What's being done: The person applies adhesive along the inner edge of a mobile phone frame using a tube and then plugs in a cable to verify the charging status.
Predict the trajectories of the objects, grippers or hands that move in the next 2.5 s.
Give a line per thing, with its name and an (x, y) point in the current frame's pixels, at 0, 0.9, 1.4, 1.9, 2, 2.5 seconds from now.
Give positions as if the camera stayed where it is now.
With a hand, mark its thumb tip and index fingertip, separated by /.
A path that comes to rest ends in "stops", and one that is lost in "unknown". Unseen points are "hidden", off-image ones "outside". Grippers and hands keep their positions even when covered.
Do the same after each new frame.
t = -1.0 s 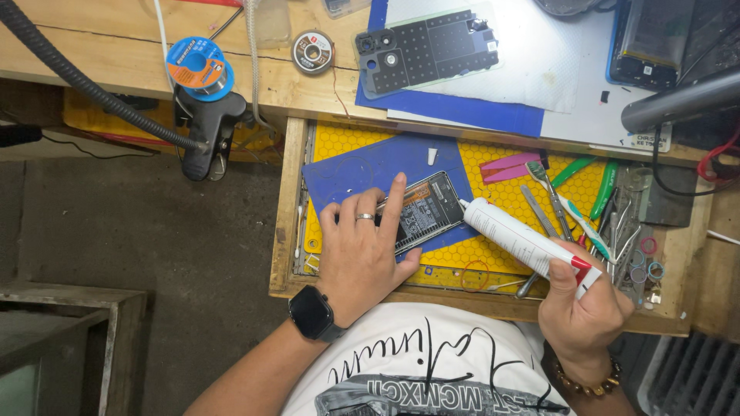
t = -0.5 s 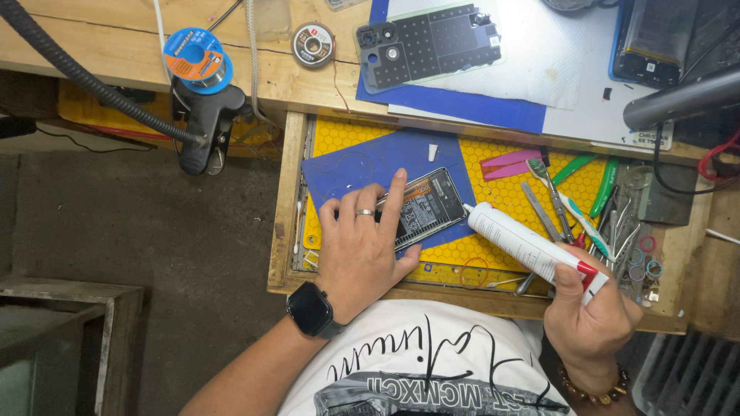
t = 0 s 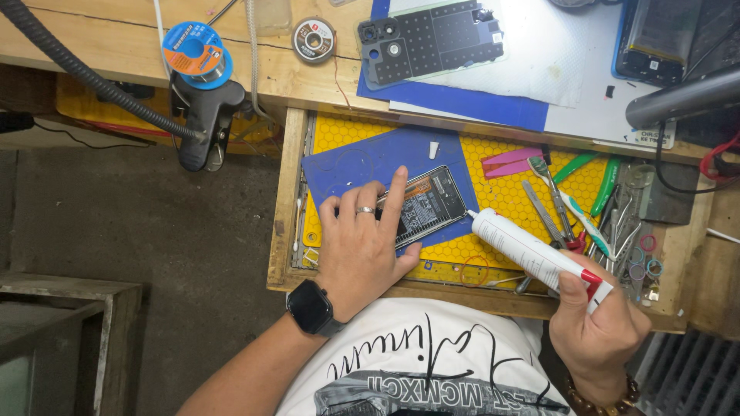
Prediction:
white adhesive tube: (539, 258) (543, 248) (559, 245) (566, 242) (571, 243) (525, 241)
small white tube cap: (434, 149) (434, 149) (433, 146) (432, 143) (431, 142) (313, 214)
left hand: (415, 246)/(400, 170) (422, 241)/(396, 162) (439, 148)/(420, 151) (433, 150)/(429, 144) (427, 143)/(425, 134) (315, 217)/(315, 205)
right hand: (565, 266)/(575, 258) (605, 257)/(575, 243) (615, 254)/(575, 235) (614, 253)/(573, 241) (616, 252)/(574, 241) (578, 242)/(543, 235)

